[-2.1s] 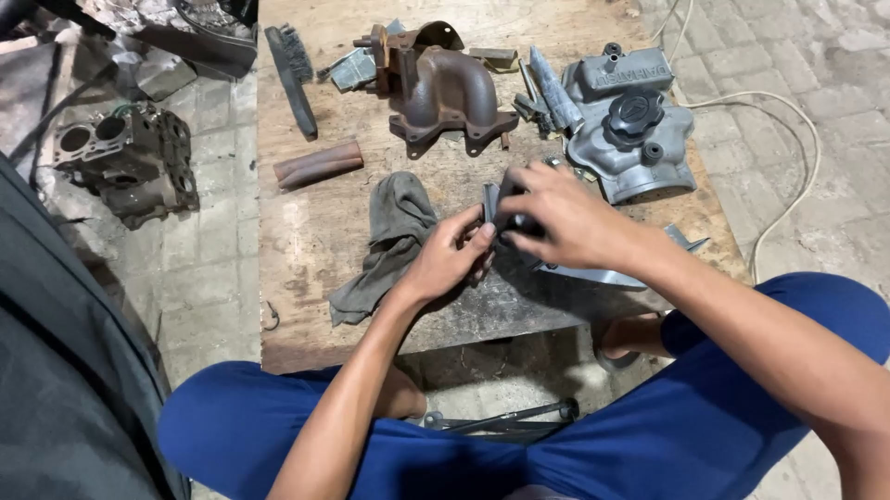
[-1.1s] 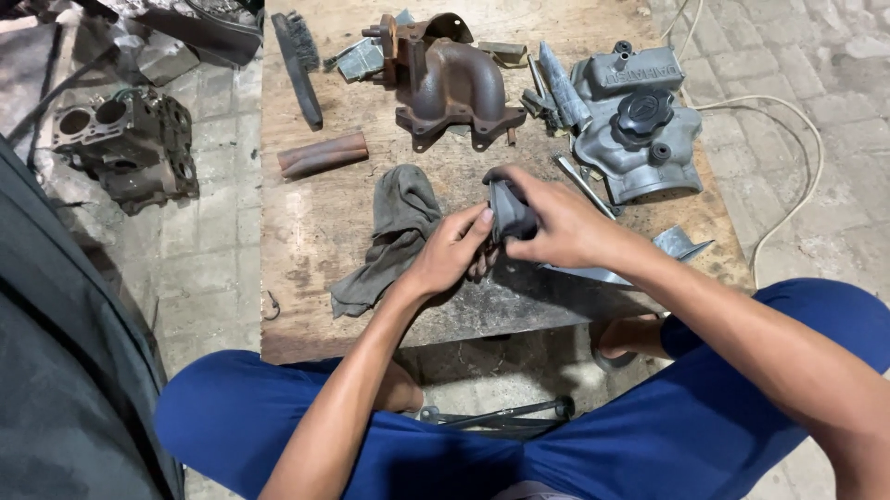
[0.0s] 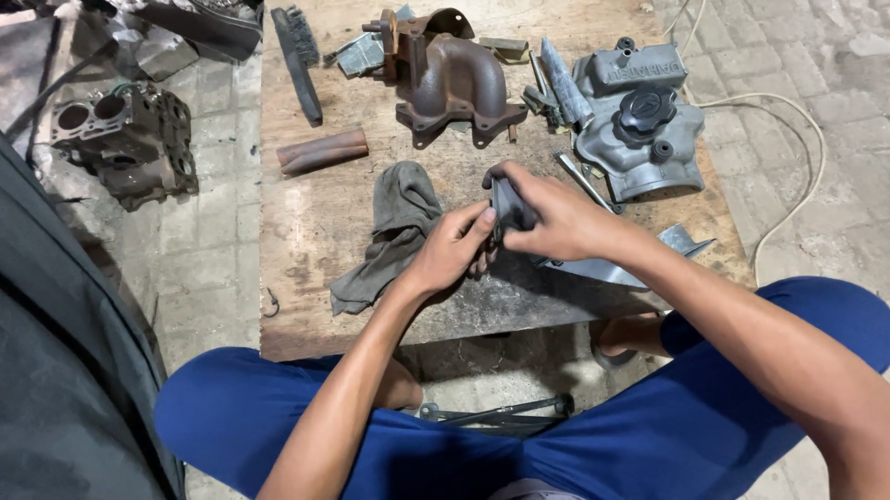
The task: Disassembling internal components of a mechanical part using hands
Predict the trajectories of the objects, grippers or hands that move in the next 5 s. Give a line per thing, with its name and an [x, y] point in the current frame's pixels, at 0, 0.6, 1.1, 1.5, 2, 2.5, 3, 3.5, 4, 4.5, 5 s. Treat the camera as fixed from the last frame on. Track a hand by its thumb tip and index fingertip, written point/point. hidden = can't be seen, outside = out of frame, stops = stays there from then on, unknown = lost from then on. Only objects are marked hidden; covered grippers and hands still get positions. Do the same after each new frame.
small dark piece of sandpaper: [495, 181] [503, 189] [494, 185] [491, 187] [498, 196] [506, 182] [511, 204] [508, 206] [508, 194] [512, 196] [524, 183]
right hand: [508, 236]/[490, 181] [510, 224]/[494, 182] [522, 243]/[489, 187] [515, 237]/[488, 185] [513, 209]/[485, 184] [510, 185]/[486, 174] [513, 225]/[506, 185] [511, 235]/[506, 199] [504, 210]/[519, 193] [502, 214]/[515, 196] [525, 200]/[525, 187]

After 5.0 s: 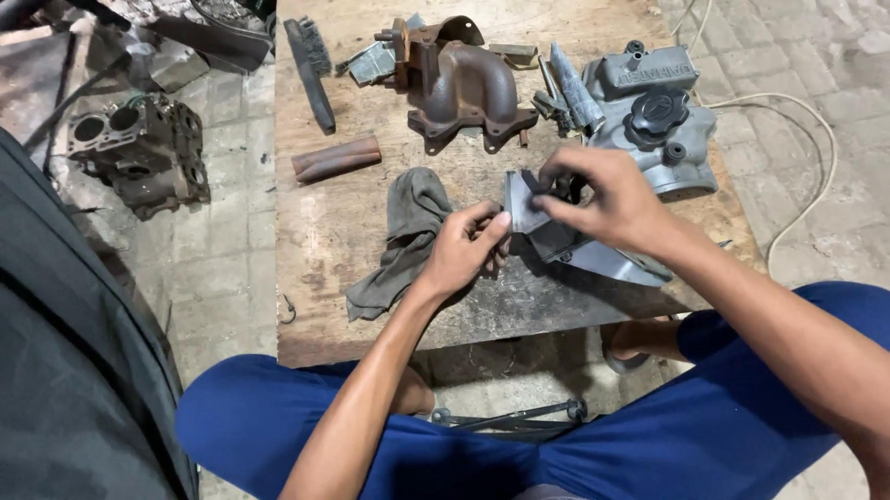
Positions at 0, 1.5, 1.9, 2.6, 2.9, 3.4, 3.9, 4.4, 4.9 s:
small dark piece of sandpaper: [535, 186] [527, 218] [528, 219] [510, 182] stops
right hand: [536, 203]/[536, 190] [541, 219]/[539, 207] [542, 225]/[534, 209] [515, 234]/[518, 181] [512, 243]/[517, 206] [519, 225]/[517, 204] [520, 238]/[513, 196] [522, 236]/[508, 194] [530, 225]/[510, 186]

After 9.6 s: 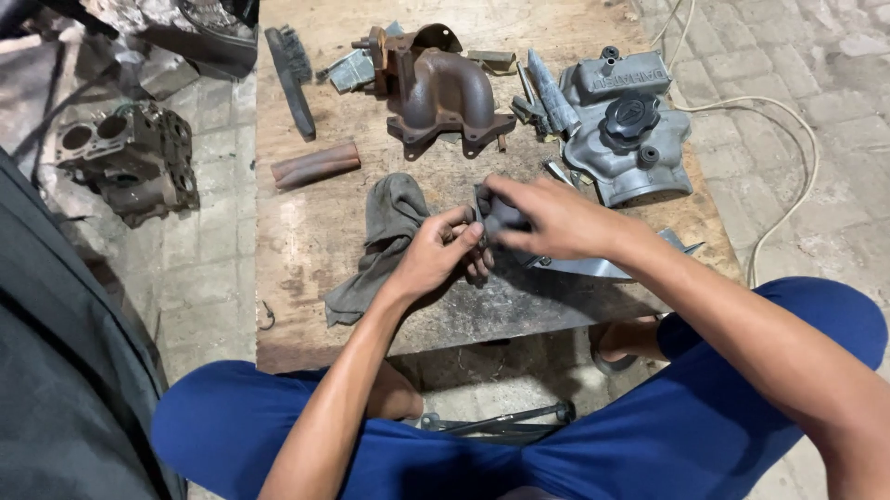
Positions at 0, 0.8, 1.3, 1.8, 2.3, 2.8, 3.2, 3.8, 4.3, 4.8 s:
small dark piece of sandpaper: [484, 196] [483, 196] [483, 197] [485, 196] [482, 199] [482, 197] [484, 199] [526, 182] [522, 194] [510, 223]
right hand: [509, 231]/[485, 187] [505, 229]/[482, 196] [505, 232]/[482, 198] [496, 226]/[479, 188] [495, 230]/[477, 192] [498, 237]/[477, 195] [501, 224]/[483, 203] [515, 194]/[517, 175] [528, 206]/[516, 191] [521, 238]/[517, 214]

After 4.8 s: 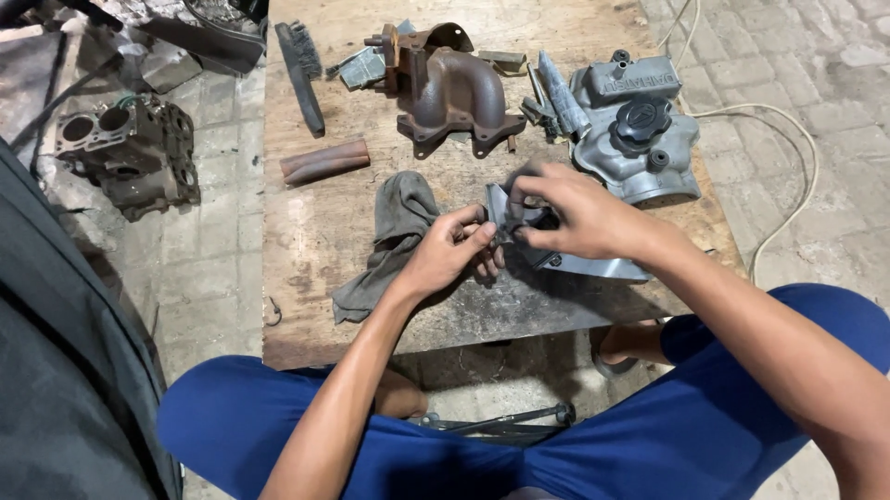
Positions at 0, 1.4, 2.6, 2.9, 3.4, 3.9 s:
small dark piece of sandpaper: [519, 222] [509, 218] [524, 183] [515, 198] [511, 229] [509, 226]
right hand: [530, 237]/[526, 214] [516, 236]/[512, 223] [522, 193]/[524, 172] [526, 208]/[517, 202] [531, 232]/[527, 222] [516, 239]/[510, 191]

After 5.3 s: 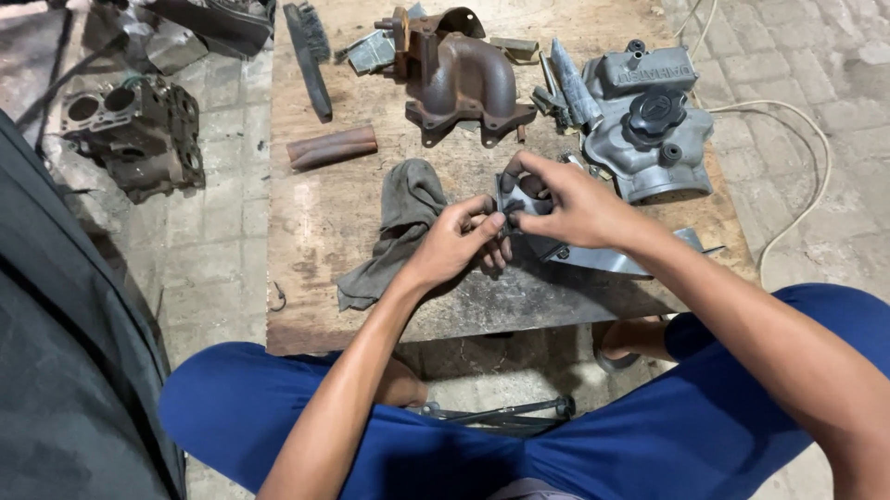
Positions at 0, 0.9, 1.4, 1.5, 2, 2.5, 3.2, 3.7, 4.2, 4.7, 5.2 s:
small dark piece of sandpaper: [513, 215] [509, 182] [510, 186] [512, 193] [509, 185] [507, 191] [505, 189] [501, 193] [504, 187] [504, 192] [507, 197]
right hand: [518, 223]/[506, 183] [532, 231]/[515, 192] [527, 234]/[520, 195] [520, 225]/[522, 190] [526, 233]/[510, 182] [525, 236]/[510, 195] [524, 233]/[507, 192] [525, 236]/[501, 190] [523, 229]/[501, 182] [519, 222]/[493, 177] [515, 218]/[495, 189]

